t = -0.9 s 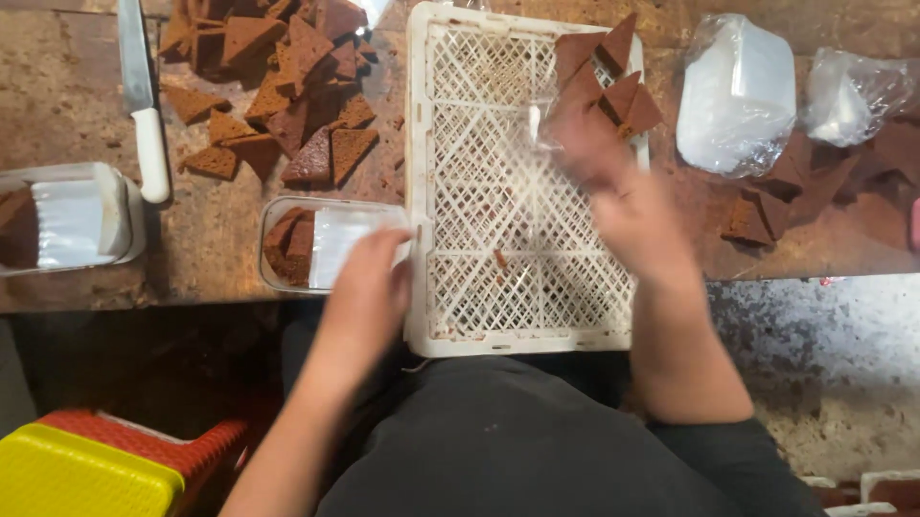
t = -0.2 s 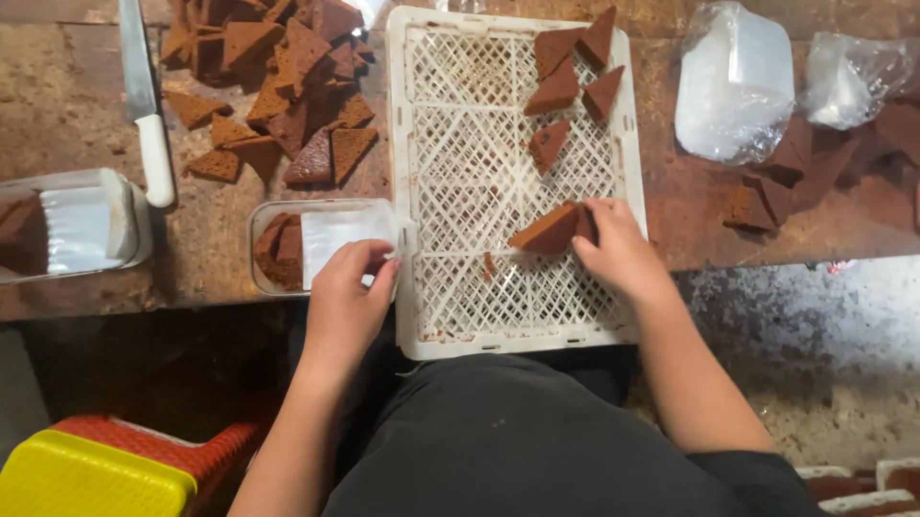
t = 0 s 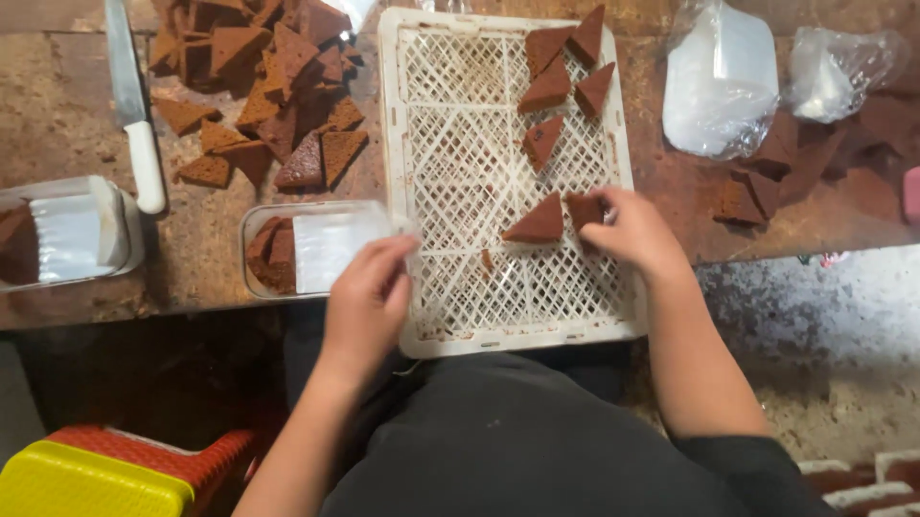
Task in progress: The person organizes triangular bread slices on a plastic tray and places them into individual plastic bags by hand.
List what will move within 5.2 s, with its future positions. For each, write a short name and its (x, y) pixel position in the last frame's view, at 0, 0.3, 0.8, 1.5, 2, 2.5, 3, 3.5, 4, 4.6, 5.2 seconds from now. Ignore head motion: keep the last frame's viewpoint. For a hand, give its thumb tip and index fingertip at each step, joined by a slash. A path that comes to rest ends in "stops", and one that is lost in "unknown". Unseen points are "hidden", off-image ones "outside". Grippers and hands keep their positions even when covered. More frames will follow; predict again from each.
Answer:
triangular brown bread slice: (584, 213) (465, 273) (449, 265) hidden hidden hidden hidden hidden hidden hidden hidden
triangular brown bread slice: (538, 223) (538, 223) (538, 223) (524, 237) (456, 255) hidden hidden hidden hidden hidden hidden
triangular brown bread slice: (542, 141) (542, 141) (542, 141) (542, 141) (542, 141) (542, 141) (542, 145) (456, 226) hidden hidden hidden
triangular brown bread slice: (595, 89) (595, 89) (595, 89) (595, 89) (595, 89) (595, 89) (595, 89) (595, 89) (586, 92) (417, 234) hidden
small clear plastic bag: hidden hidden hidden hidden hidden (342, 244) (342, 247) (476, 250) hidden hidden hidden
left hand: (408, 271)/(418, 243) (441, 279)/(463, 232) (437, 283)/(463, 238) (370, 279)/(367, 271) (432, 275)/(447, 218) (373, 272)/(371, 269) (364, 249)/(367, 237) (450, 301)/(479, 274) (369, 272)/(375, 269) (425, 254)/(435, 211) (380, 264)/(372, 267)
right hand: (581, 248)/(583, 210) (482, 288)/(456, 258) (476, 293)/(461, 284) (542, 247)/(511, 205) (501, 281)/(473, 246) (654, 115)/(682, 73) (555, 175)/(547, 127) (488, 225)/(474, 203) (582, 83)/(609, 51) (452, 265)/(429, 250) (548, 65)/(574, 66)

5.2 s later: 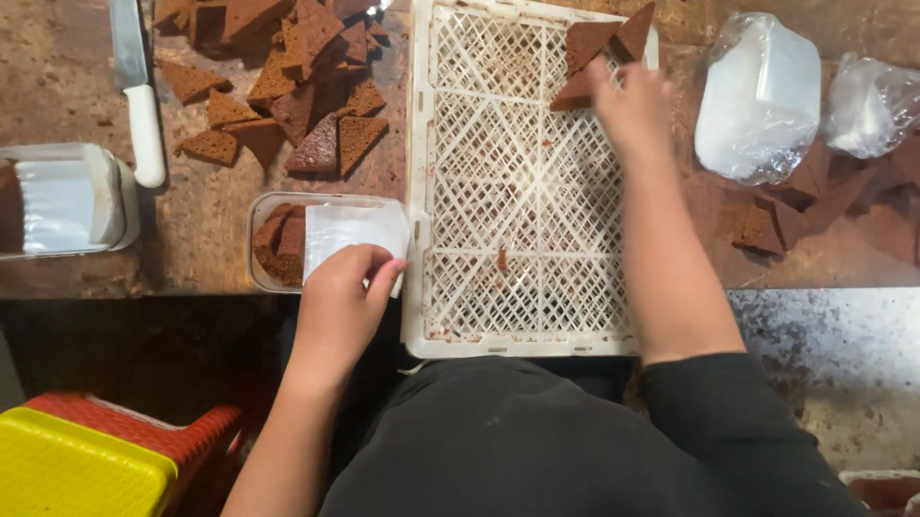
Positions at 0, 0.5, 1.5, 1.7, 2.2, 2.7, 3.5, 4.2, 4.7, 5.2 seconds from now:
triangular brown bread slice: (578, 90) (517, 177) hidden hidden hidden hidden hidden hidden hidden hidden
triangular brown bread slice: (586, 42) (586, 42) (590, 45) (590, 32) (529, 160) (466, 296) (467, 98) outside hidden hidden
triangular brown bread slice: (634, 33) (634, 33) (634, 33) (634, 33) (634, 33) (634, 33) (634, 33) (616, 40) (462, 236) hidden
small clear plastic bag: hidden hidden (350, 248) (352, 250) (353, 241) (355, 230) (413, 98) outside hidden hidden
small clear plastic bag: hidden hidden hidden hidden hidden hidden (353, 247) (361, 248) (405, 218) (440, 266)
left hand: (396, 266)/(386, 268) (397, 259)/(422, 227) (394, 279)/(383, 282) (386, 283)/(389, 279) (461, 277)/(504, 227) (376, 241)/(398, 200) (434, 277)/(449, 258) (366, 289)/(374, 283) (426, 263)/(442, 203) (468, 300)/(493, 242)
right hand: (590, 67)/(614, 70) (522, 193)/(511, 169) (617, 69)/(580, 32) (582, 62)/(582, 47) (480, 252)/(469, 232) (456, 327)/(472, 282) (618, 209)/(591, 183) (606, 71)/(635, 9) (479, 239)/(479, 226) (489, 308)/(476, 294)

